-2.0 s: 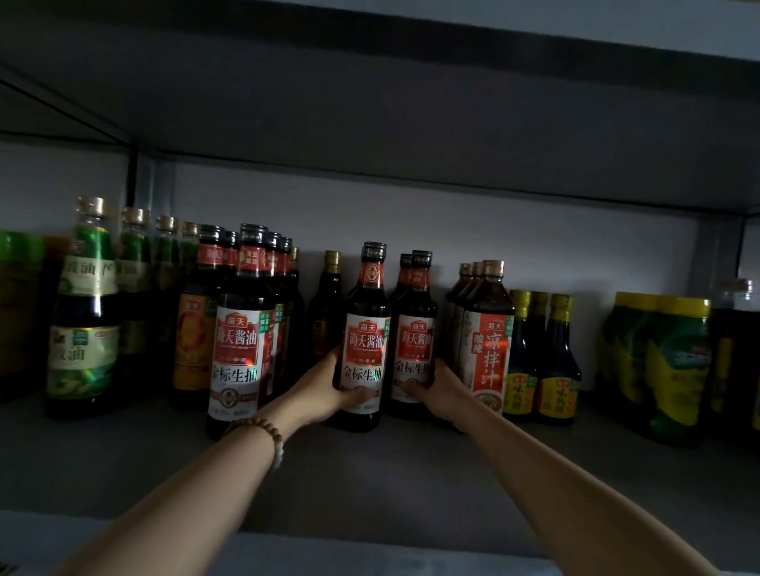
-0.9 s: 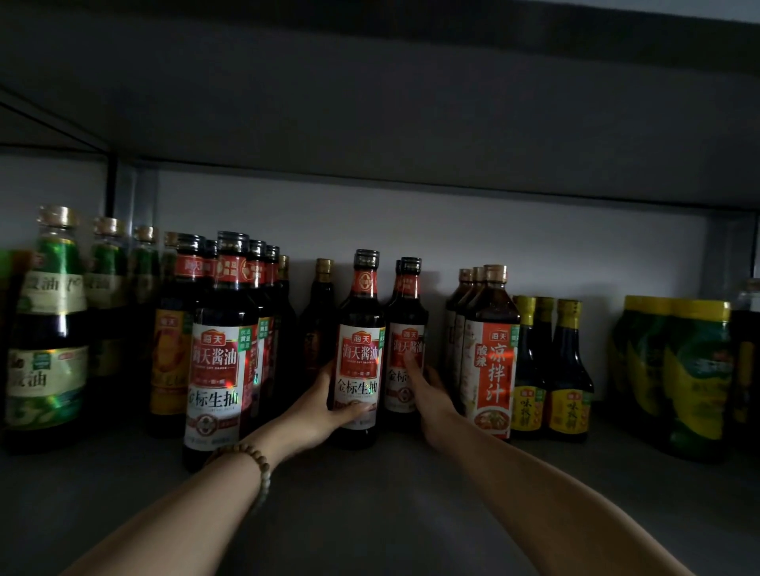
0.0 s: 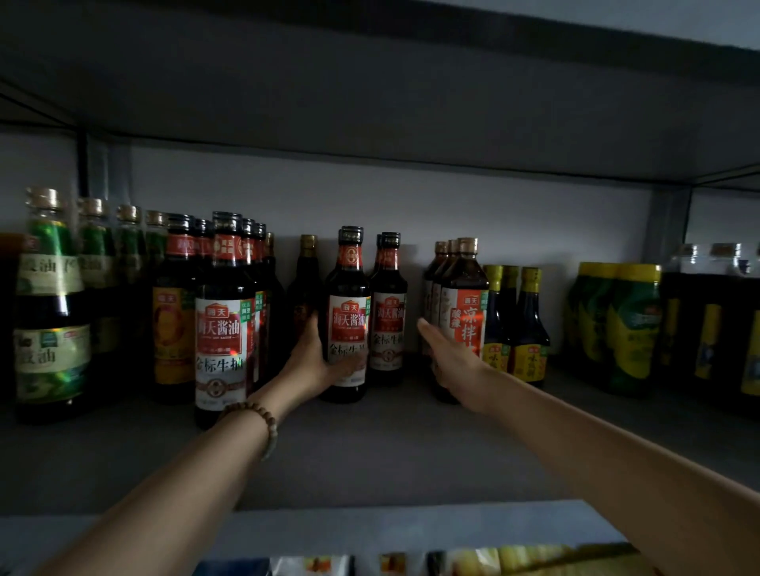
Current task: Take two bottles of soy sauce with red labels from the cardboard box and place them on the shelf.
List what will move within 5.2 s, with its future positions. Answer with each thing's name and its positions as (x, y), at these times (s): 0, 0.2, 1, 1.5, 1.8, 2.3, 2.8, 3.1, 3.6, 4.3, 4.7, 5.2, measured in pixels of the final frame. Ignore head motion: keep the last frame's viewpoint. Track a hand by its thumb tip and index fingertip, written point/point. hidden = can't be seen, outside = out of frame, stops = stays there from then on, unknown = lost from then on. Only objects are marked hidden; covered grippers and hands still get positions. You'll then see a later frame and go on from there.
red-label soy sauce bottle: hidden hidden hidden outside outside outside outside outside hidden hidden (414, 341) (302, 347)
red-label soy sauce bottle: hidden hidden hidden outside outside outside hidden hidden hidden hidden (679, 357) (466, 361)
left hand: (373, 353)/(333, 308) (378, 332)/(344, 289) outside outside outside outside outside outside unknown
right hand: (418, 318)/(422, 320) (483, 330)/(473, 323) outside unknown

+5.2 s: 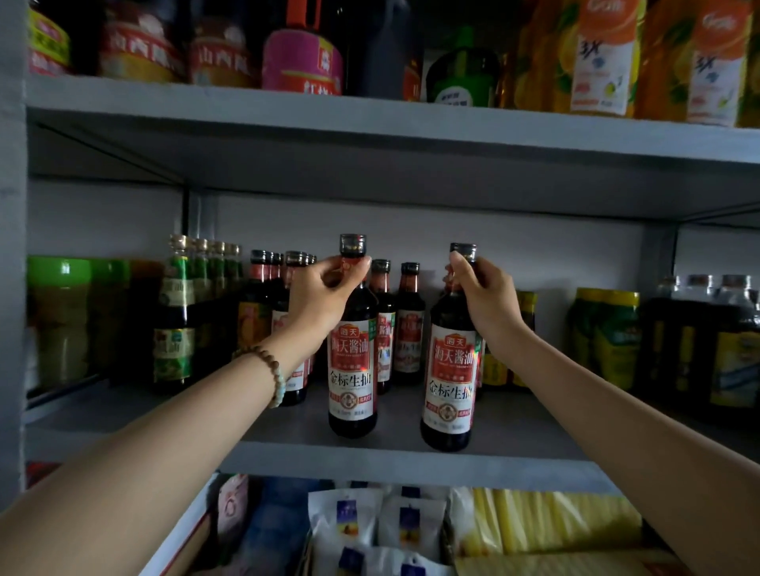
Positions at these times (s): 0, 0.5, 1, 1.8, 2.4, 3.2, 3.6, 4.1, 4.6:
red-label soy sauce bottle: (353, 341) (362, 350) (369, 352) (377, 346) (378, 338) (381, 337) stops
red-label soy sauce bottle: (452, 353) (441, 359) (439, 360) (436, 354) (421, 337) (418, 334) stops
left hand: (372, 259)/(364, 262) (381, 274)/(372, 277) (390, 278)/(372, 276) (389, 364)/(365, 328) (388, 355)/(360, 327) (385, 356)/(364, 334) stops
right hand: (453, 251)/(449, 275) (442, 267)/(440, 292) (438, 269)/(430, 286) (423, 378)/(444, 342) (411, 354)/(423, 339) (414, 355)/(429, 341) (413, 355)/(426, 341) (414, 351)/(424, 350) (414, 353)/(426, 352)

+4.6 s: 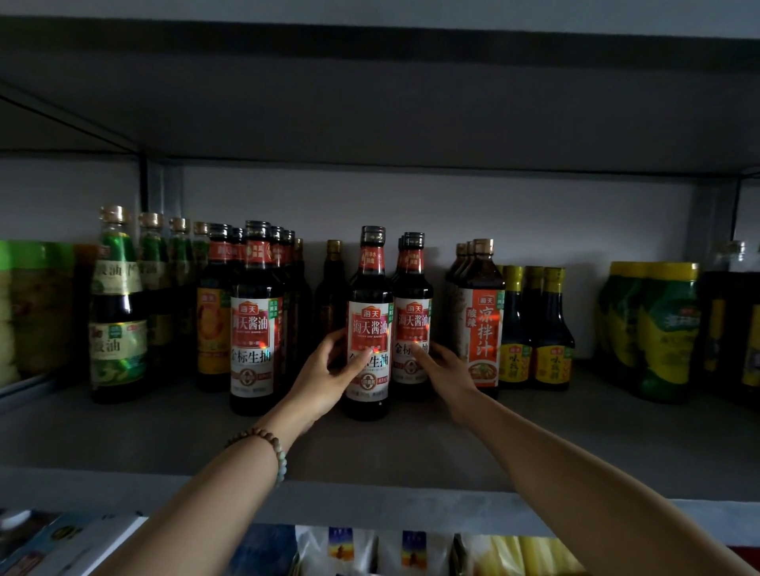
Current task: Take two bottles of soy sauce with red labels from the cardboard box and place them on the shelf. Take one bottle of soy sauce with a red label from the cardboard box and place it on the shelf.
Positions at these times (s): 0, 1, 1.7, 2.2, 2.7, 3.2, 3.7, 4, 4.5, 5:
red-label soy sauce bottle: hidden hidden outside outside outside outside outside hidden hidden (525, 329)
left hand: (373, 349)/(353, 324) outside outside outside outside outside outside outside (662, 371)/(623, 380) (406, 362)/(369, 305)
right hand: (412, 346)/(428, 344) outside unknown

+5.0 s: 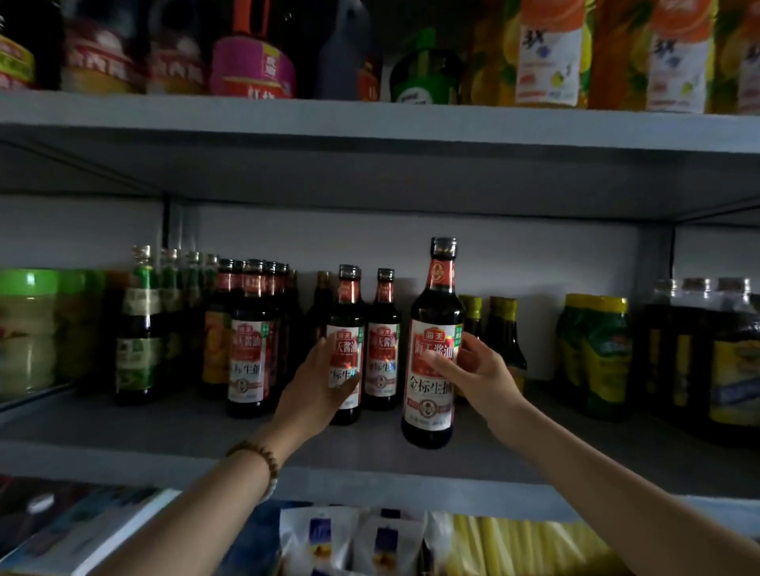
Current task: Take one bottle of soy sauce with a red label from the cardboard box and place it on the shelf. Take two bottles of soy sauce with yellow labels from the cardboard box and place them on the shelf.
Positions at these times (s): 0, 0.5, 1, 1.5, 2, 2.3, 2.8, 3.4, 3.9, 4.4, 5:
red-label soy sauce bottle: (433, 348) (397, 358) (396, 358) (387, 351) (384, 349) stops
left hand: (365, 374)/(340, 328) (355, 376)/(325, 316) (352, 378)/(322, 325) (349, 378)/(322, 325) (348, 377)/(321, 326) (349, 378)/(319, 328) (438, 430)/(418, 377) outside outside outside outside
right hand: (427, 357)/(433, 334) (387, 364)/(398, 345) (376, 393)/(405, 366) (372, 381)/(395, 361) (368, 380)/(391, 362) (367, 379)/(390, 361) (528, 437)/(531, 385) outside outside outside outside

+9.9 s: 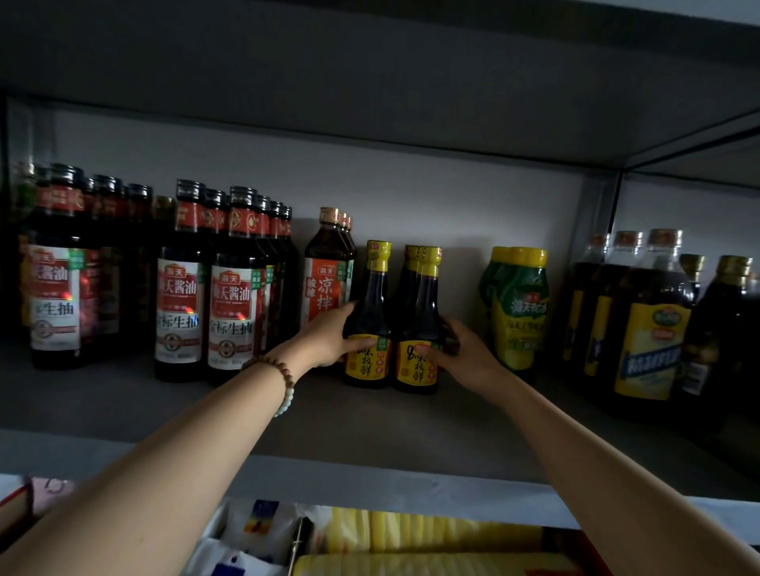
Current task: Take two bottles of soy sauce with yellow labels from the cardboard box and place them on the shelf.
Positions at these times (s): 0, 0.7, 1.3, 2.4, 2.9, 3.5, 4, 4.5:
left hand: (376, 337)/(357, 294) (370, 296)/(344, 275) (341, 319)/(307, 291) (340, 298)/(317, 284) (399, 317)/(364, 280) outside outside outside
right hand: (418, 347)/(427, 317) (416, 343)/(427, 312) (416, 344)/(426, 312) (418, 338)/(427, 313) (517, 373)/(524, 319) outside unknown

